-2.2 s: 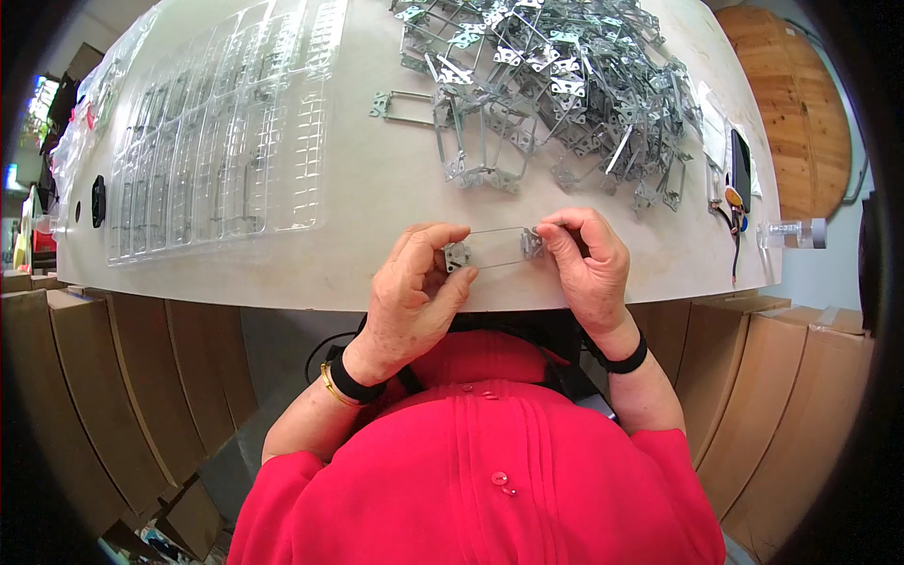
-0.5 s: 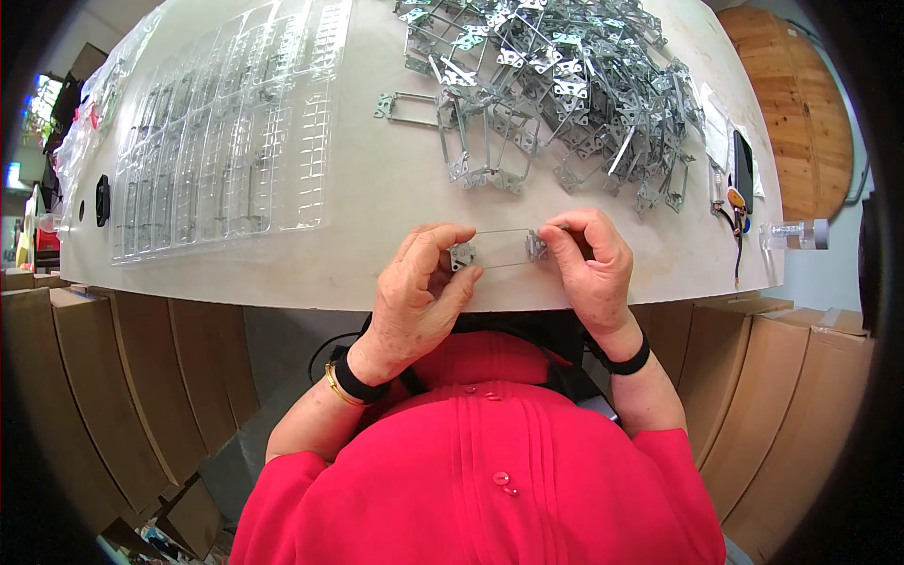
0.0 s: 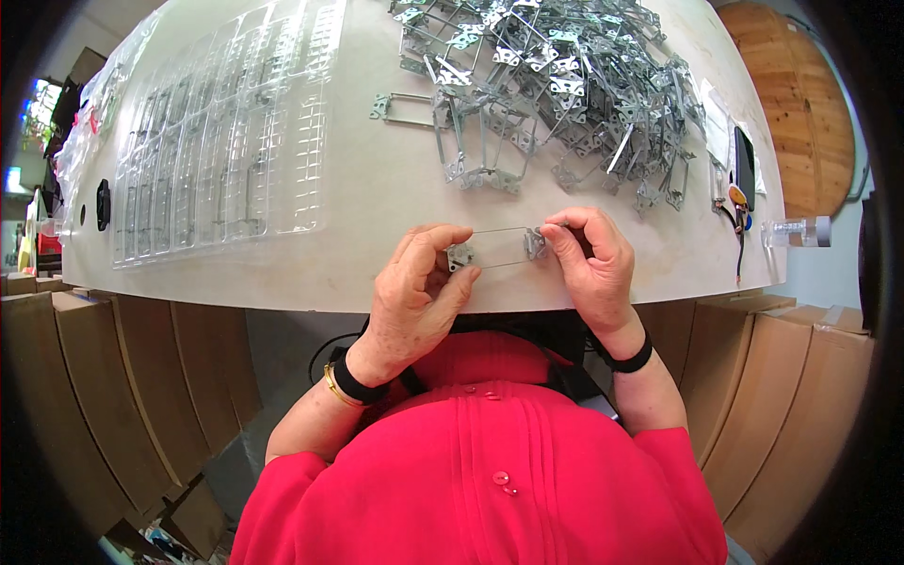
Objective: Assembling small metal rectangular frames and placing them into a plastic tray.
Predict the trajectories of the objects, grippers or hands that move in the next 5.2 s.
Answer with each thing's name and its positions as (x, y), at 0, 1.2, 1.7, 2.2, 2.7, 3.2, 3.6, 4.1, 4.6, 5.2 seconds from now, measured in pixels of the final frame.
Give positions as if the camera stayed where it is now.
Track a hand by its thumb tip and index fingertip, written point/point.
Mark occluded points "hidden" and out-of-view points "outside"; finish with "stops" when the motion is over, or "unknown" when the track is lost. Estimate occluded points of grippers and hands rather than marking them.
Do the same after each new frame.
small thin metal pin tool: (561, 229) (550, 233) (545, 237) (549, 236) (542, 238) (547, 236) (547, 236) (551, 236) (549, 234) (542, 238)

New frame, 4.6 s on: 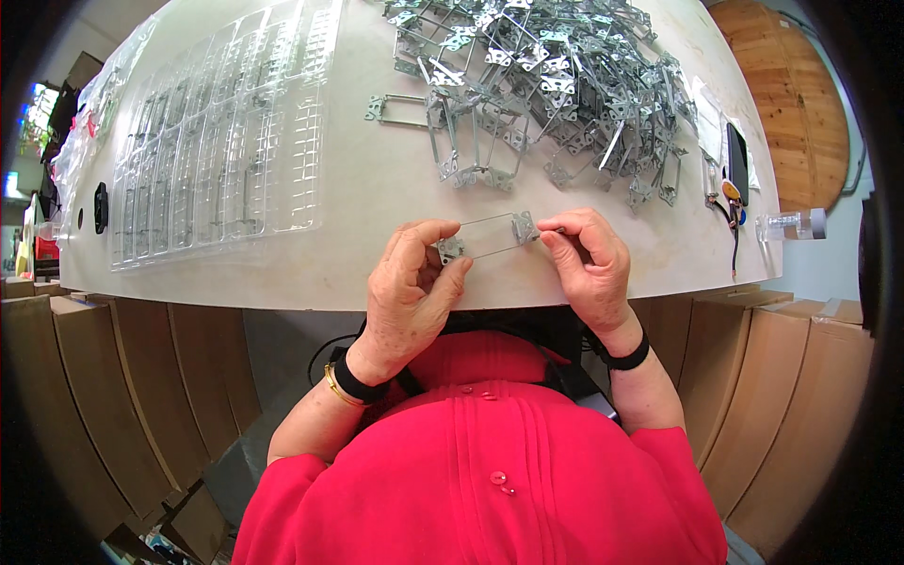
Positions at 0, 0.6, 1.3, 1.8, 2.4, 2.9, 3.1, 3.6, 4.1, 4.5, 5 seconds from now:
metal rectangular frame with end plates: (487, 236) (487, 237) (489, 238) (488, 239) (483, 246) (481, 252) (470, 249) (461, 249) (476, 247) stops
small thin metal pin tool: (544, 232) (537, 236) (537, 236) (541, 239) (524, 276) (525, 278) (524, 279) (521, 272) (526, 244) (538, 231) (539, 227)
left hand: (456, 262)/(450, 226) (457, 262)/(451, 228) (457, 262)/(451, 226) (457, 261)/(449, 221) (456, 241)/(435, 210) (461, 232)/(456, 191) (452, 229)/(449, 188) (454, 232)/(451, 200) (482, 268)/(473, 203) (462, 266)/(466, 213) (467, 264)/(472, 209)
right hand: (543, 234)/(549, 230) (541, 236)/(549, 230) (539, 237)/(552, 237) (537, 241)/(546, 236) (525, 274)/(539, 270) (524, 273)/(535, 267) (523, 271)/(534, 267) (523, 268)/(530, 260) (527, 253)/(525, 241) (534, 237)/(533, 223) (538, 231)/(531, 215)

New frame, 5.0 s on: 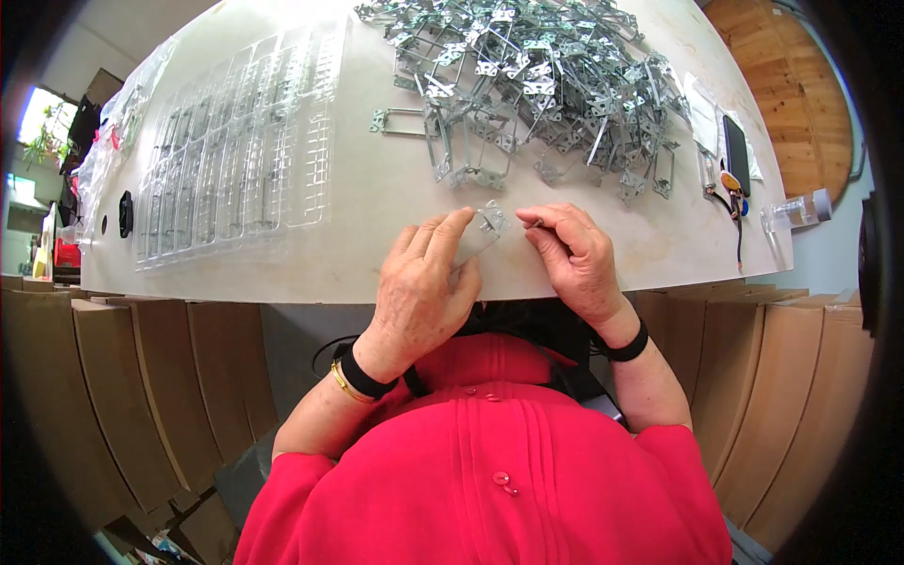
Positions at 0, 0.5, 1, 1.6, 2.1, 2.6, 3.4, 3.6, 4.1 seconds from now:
metal rectangular frame with end plates: (473, 243) (488, 259) (493, 258) (492, 256) (490, 255) (489, 259) (487, 257) (486, 258) hidden
left hand: (465, 261)/(466, 208) (483, 274)/(486, 230) (487, 278)/(493, 230) (487, 279)/(487, 217) (487, 279)/(487, 217) (486, 281)/(485, 223) stops
right hand: (533, 229)/(525, 213) (544, 223)/(542, 208) (534, 224)/(539, 216) (531, 225)/(543, 219) (533, 225)/(537, 216) (514, 233)/(531, 224) stops

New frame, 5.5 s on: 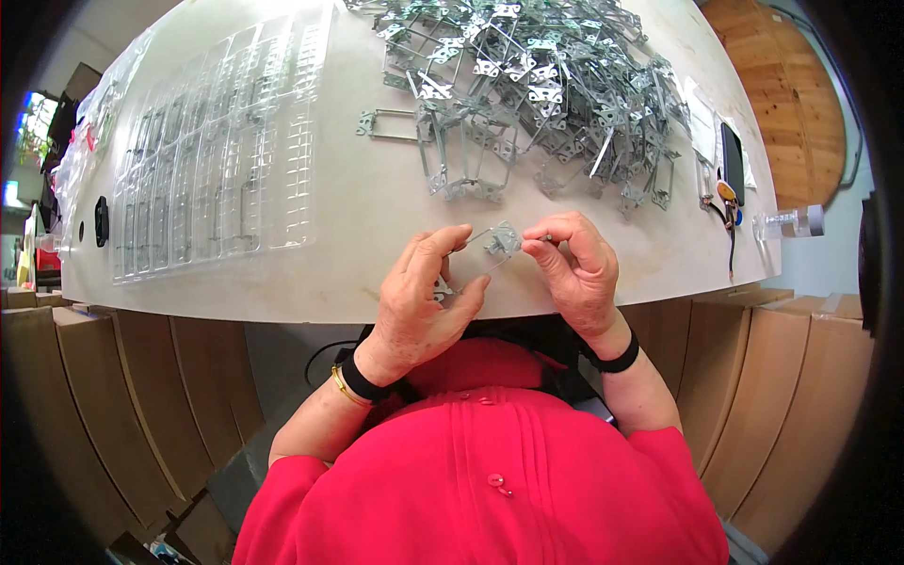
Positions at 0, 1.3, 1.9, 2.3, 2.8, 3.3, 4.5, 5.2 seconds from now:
metal rectangular frame with end plates: (473, 260) (488, 264) (488, 265) (487, 263) (486, 262) (488, 266) (529, 265) (453, 267)
left hand: (474, 279)/(466, 226) (493, 280)/(480, 225) (495, 280)/(482, 226) (493, 279)/(481, 224) (495, 276)/(479, 223) (495, 276)/(481, 224) (511, 281)/(509, 241) (431, 281)/(405, 234)
right hand: (524, 246)/(533, 232) (524, 248)/(538, 238) (526, 247)/(542, 238) (525, 244)/(536, 236) (529, 242)/(531, 232) (529, 244)/(538, 240) (565, 227)/(561, 230) (557, 234)/(554, 234)

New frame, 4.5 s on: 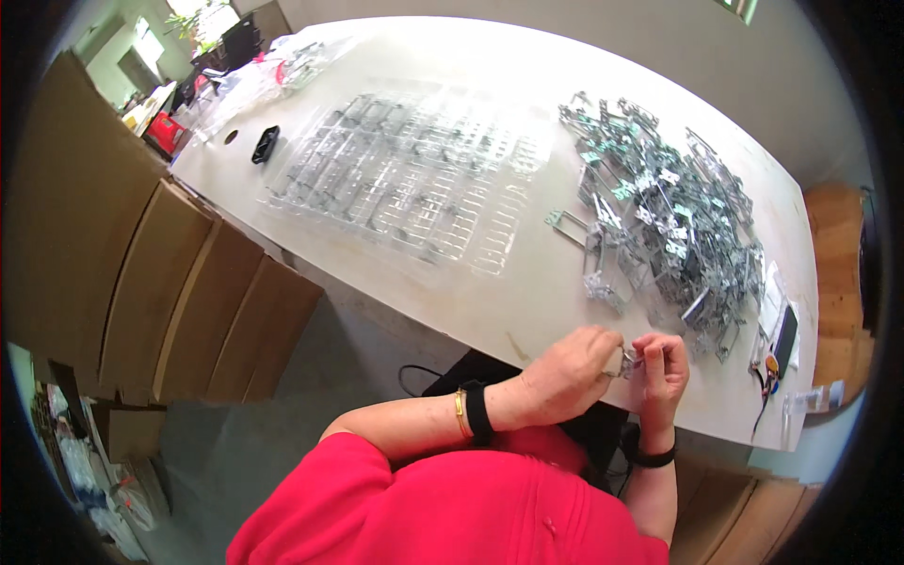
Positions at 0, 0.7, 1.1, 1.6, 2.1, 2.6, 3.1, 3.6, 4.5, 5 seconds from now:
metal rectangular frame with end plates: (621, 363) (567, 346) (576, 354) (437, 212) (365, 198) (372, 190) (373, 199) (373, 199) hidden hidden
left hand: (602, 373)/(616, 340) (545, 351)/(545, 308) (553, 352)/(555, 341) (417, 235)/(406, 223) (359, 205)/(350, 198) (372, 206)/(361, 198) (326, 222)/(331, 198) (340, 240)/(359, 221) (345, 214)/(349, 190) (549, 316)/(562, 290)

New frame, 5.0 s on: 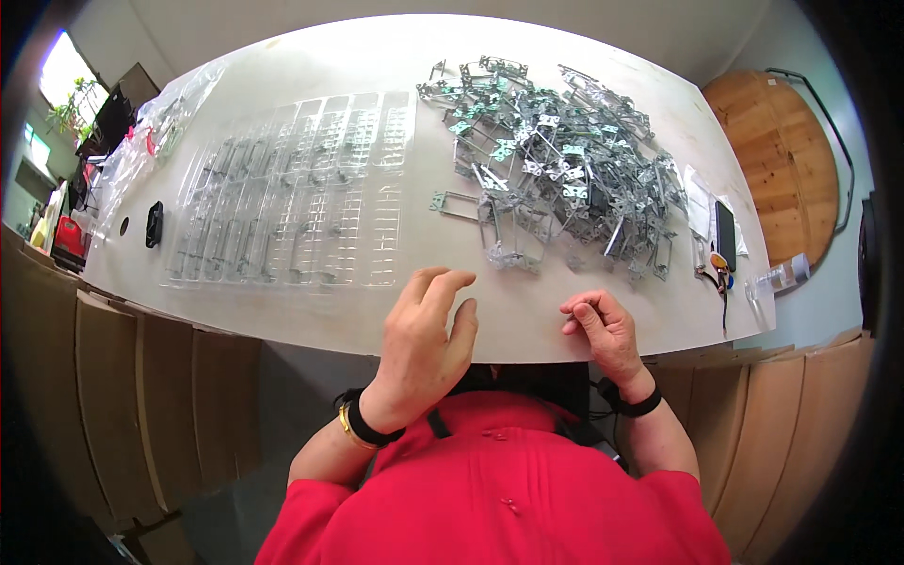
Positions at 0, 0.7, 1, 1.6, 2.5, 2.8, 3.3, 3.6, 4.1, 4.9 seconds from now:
small thin metal pin tool: hidden (599, 307) (598, 310) (599, 311) (600, 314) (601, 317) (600, 316) (598, 316) (567, 316) (570, 303)
metal rectangular frame with end plates: (490, 230) (498, 231) (496, 232) (501, 233) (520, 268) (508, 298) (509, 304) (496, 312) (510, 325) (516, 312)
left hand: (462, 304)/(466, 275) (482, 220)/(473, 185) (491, 231)/(469, 207) (495, 223)/(478, 225) (507, 278)/(517, 263) (477, 287)/(477, 290) (489, 310)/(488, 284) (520, 340)/(523, 312) (507, 375)/(521, 352) (488, 313)/(489, 304)
right hand: (578, 307)/(571, 308) (607, 299)/(598, 299) (603, 303)/(594, 302) (606, 302)/(598, 302) (604, 310)/(599, 310) (607, 309)/(602, 308) (606, 308)/(602, 307) (605, 309)/(600, 309) (565, 320)/(562, 308) (569, 306)/(572, 297)

